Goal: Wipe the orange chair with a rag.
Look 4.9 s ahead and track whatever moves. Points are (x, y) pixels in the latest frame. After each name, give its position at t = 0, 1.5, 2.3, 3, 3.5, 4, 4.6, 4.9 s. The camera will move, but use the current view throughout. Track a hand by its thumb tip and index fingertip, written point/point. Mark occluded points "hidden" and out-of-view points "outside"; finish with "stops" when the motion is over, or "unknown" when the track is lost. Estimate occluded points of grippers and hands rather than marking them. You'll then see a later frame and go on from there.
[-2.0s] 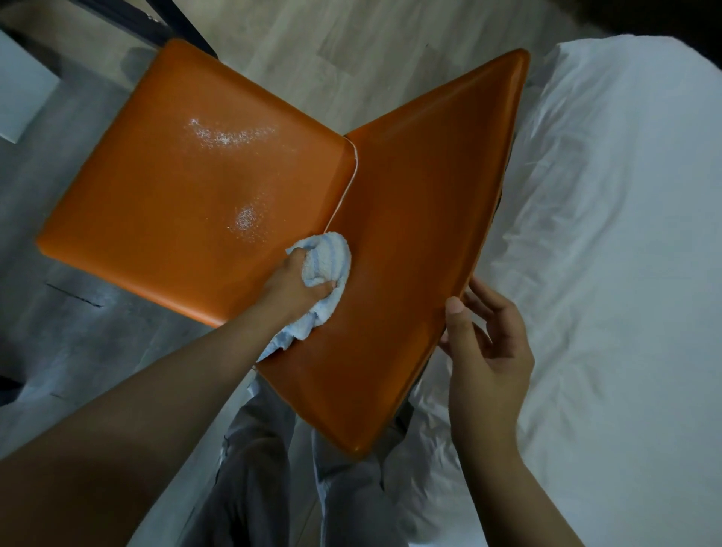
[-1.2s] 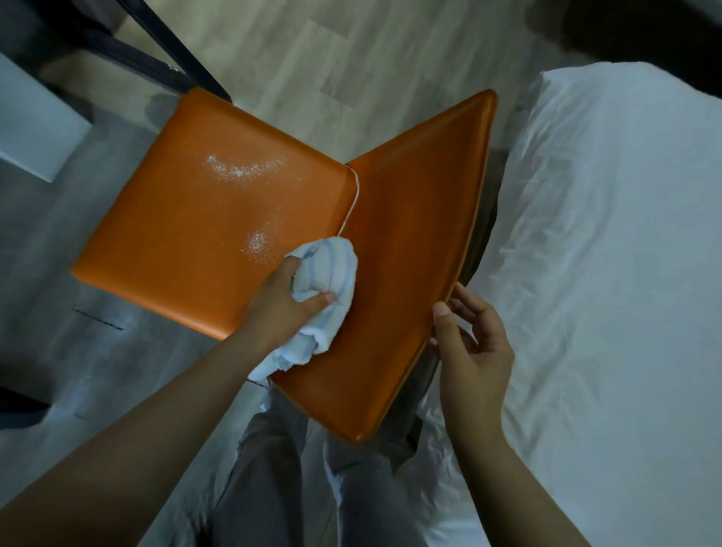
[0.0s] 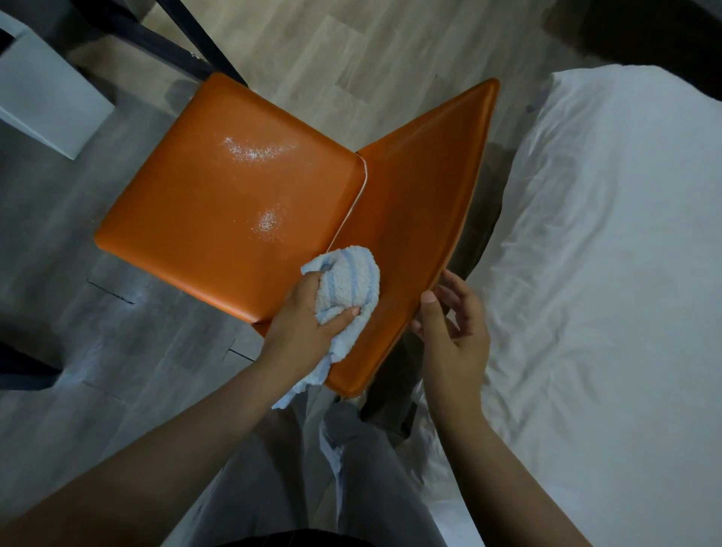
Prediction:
light blue striped rag: (342, 299) (310, 325) (328, 318) (281, 308) (246, 293) (102, 269) (188, 191) (230, 182)
left hand: (354, 304)/(329, 267) (327, 336)/(304, 306) (338, 327)/(319, 288) (281, 309)/(273, 287) (251, 296)/(240, 273) (84, 253)/(130, 229) (141, 139)/(196, 156) (148, 146)/(167, 135)
right hand: (434, 291)/(445, 270) (431, 292)/(447, 268) (430, 299)/(448, 277) (348, 307)/(381, 271) (283, 270)/(309, 233) (68, 290)/(143, 217) (195, 183)/(216, 142) (244, 175)/(257, 138)

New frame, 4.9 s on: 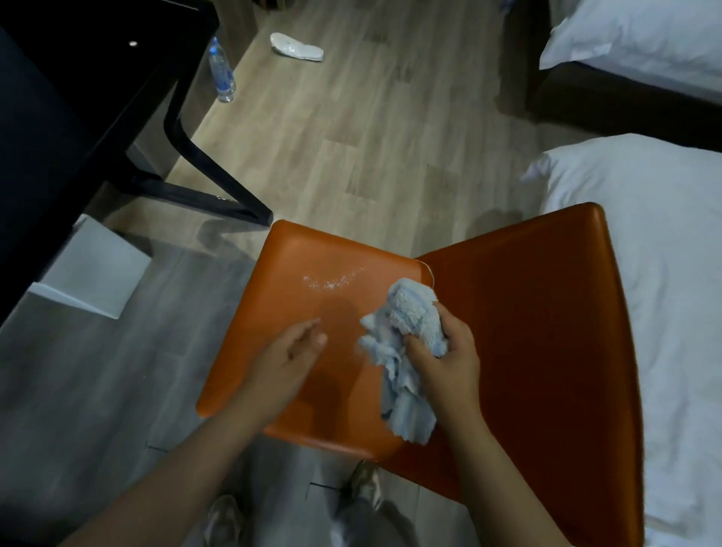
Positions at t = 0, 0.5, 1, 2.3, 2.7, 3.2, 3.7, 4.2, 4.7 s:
light blue striped rag: (404, 347) (411, 300) (406, 286) (288, 237) (267, 242) (364, 297) (399, 314) (367, 299) (311, 281)
left hand: (329, 336)/(326, 315) (306, 312)/(307, 289) (310, 298)/(309, 275) (255, 314)/(254, 283) (258, 313)/(256, 283) (268, 311)/(258, 302) (271, 318)/(259, 300) (270, 317)/(257, 285) (247, 319)/(240, 290)
right hand: (411, 336)/(425, 303) (413, 297)/(432, 275) (398, 284)/(423, 268) (279, 237)/(288, 214) (265, 238)/(265, 217) (362, 292)/(378, 273) (391, 314)/(416, 300) (354, 300)/(375, 282) (298, 283)/(315, 261)

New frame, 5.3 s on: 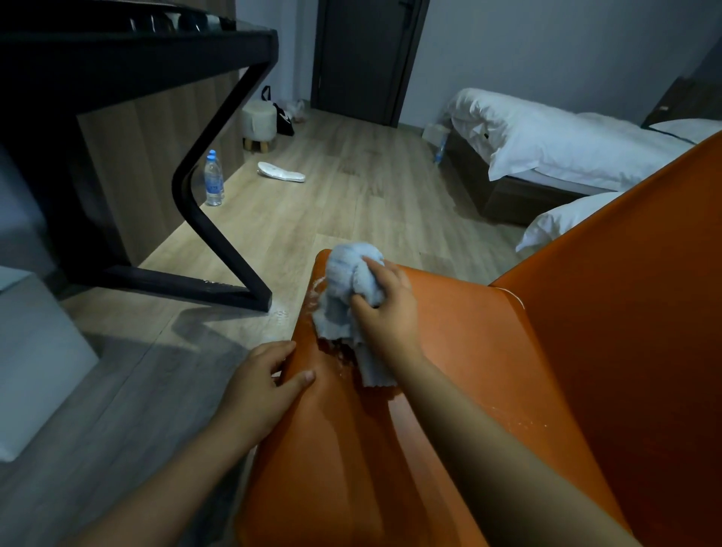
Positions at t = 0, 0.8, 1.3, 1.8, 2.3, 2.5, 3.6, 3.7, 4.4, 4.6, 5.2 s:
light blue striped rag: (350, 299) (542, 380) (477, 363) (392, 342) (342, 333) (321, 343) (578, 440) (575, 439) (464, 415) (422, 412) (329, 450)
left hand: (311, 368)/(295, 333) (381, 403)/(368, 346) (371, 418)/(364, 361) (307, 422)/(293, 369) (304, 427)/(293, 376) (303, 423)/(288, 375) (370, 488)/(337, 415) (369, 491)/(336, 418) (313, 491)/(285, 425) (290, 511)/(262, 455) (262, 518)/(259, 485)
right hand: (358, 295)/(366, 258) (529, 383)/(562, 355) (455, 369)/(486, 333) (372, 354)/(399, 312) (332, 354)/(351, 307) (329, 352)/(333, 307) (563, 457)/(595, 414) (554, 452)/(590, 412) (434, 435)/(464, 385) (392, 431)/(421, 378) (347, 449)/(361, 381)

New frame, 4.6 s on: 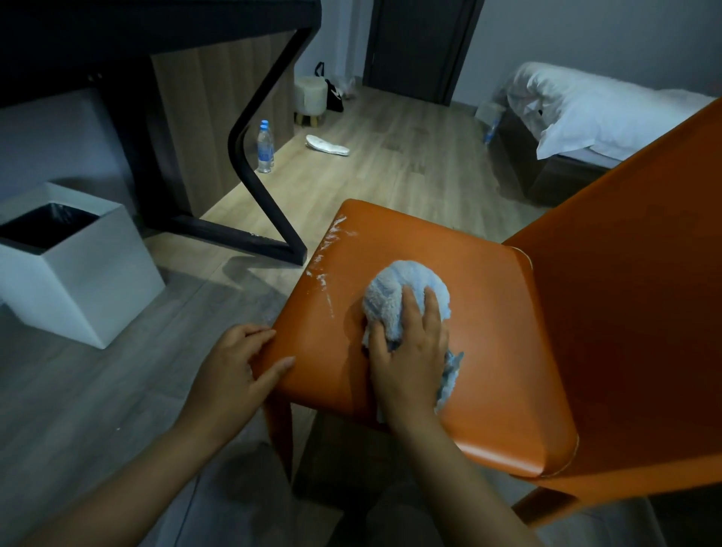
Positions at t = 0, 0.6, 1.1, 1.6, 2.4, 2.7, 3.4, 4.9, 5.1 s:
light blue striped rag: (403, 310) (322, 314) (515, 370) (510, 377) (323, 338) (285, 355) (320, 359) (366, 220) (366, 223)
left hand: (291, 357)/(277, 325) (273, 363)/(272, 341) (348, 370)/(341, 326) (347, 378)/(342, 335) (216, 383)/(211, 349) (200, 373)/(195, 336) (349, 369)/(321, 287) (378, 208)/(365, 178) (377, 213)/(359, 181)
right hand: (377, 320)/(406, 285) (335, 314)/(351, 269) (512, 390)/(550, 346) (476, 391)/(518, 358) (285, 363)/(323, 311) (282, 345)/(313, 293) (401, 290)/(407, 271) (418, 241)/(424, 230) (419, 241)/(425, 229)

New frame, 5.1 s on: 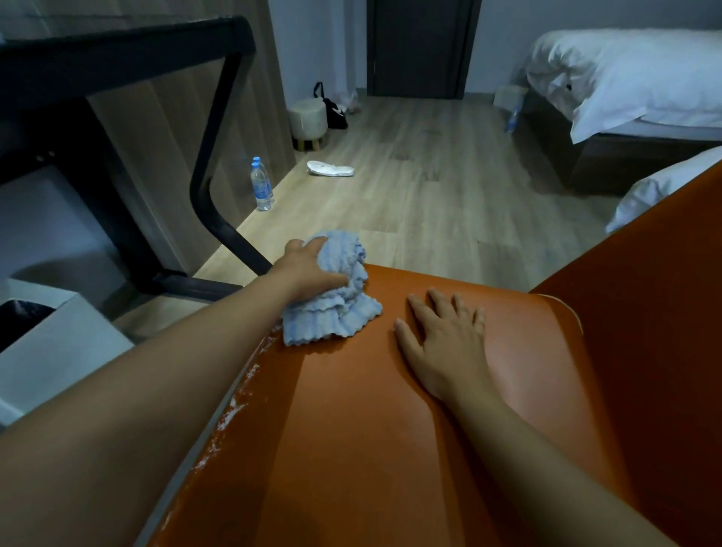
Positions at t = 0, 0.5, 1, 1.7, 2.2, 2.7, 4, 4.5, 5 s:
light blue striped rag: (335, 290) (324, 312) (306, 354) (283, 414) (244, 497) outside outside hidden hidden
left hand: (346, 277)/(322, 234) (334, 302)/(310, 255) (317, 346)/(293, 288) (302, 411)/(274, 333) (264, 507)/(239, 395) outside/(179, 479) outside unknown
right hand: (400, 318)/(412, 292) (401, 320)/(412, 294) (400, 322)/(413, 299) (378, 399)/(387, 365) (341, 457)/(352, 415) (333, 488)/(346, 437) outside unknown

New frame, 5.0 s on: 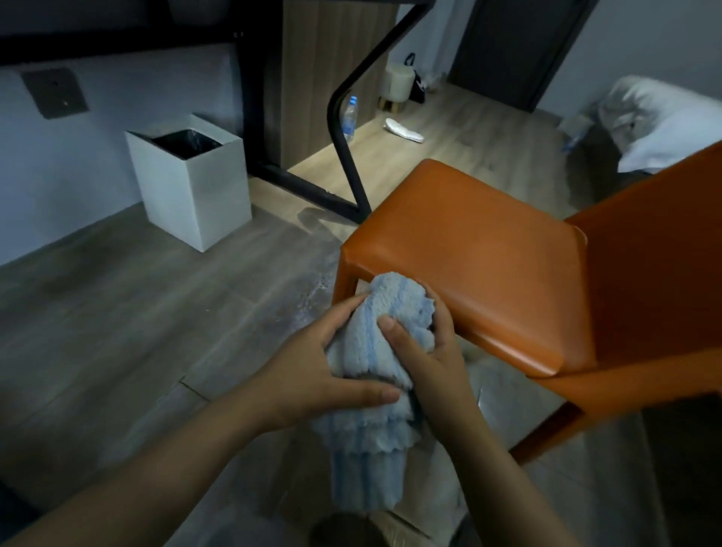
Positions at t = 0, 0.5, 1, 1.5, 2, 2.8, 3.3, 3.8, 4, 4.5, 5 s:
light blue striped rag: (372, 372) (471, 399) (617, 467) outside outside outside (577, 392) (695, 483) outside outside outside
left hand: (398, 396)/(383, 289) (415, 390)/(410, 349) (541, 393)/(539, 371) outside outside (633, 339)/(643, 368) (551, 359)/(550, 372) (619, 390)/(613, 372) outside outside outside
right hand: (381, 322)/(407, 280) (479, 352)/(498, 320) (614, 430)/(648, 384) outside outside (709, 395)/outside (542, 417)/(569, 382) (712, 464)/(718, 426) outside outside outside

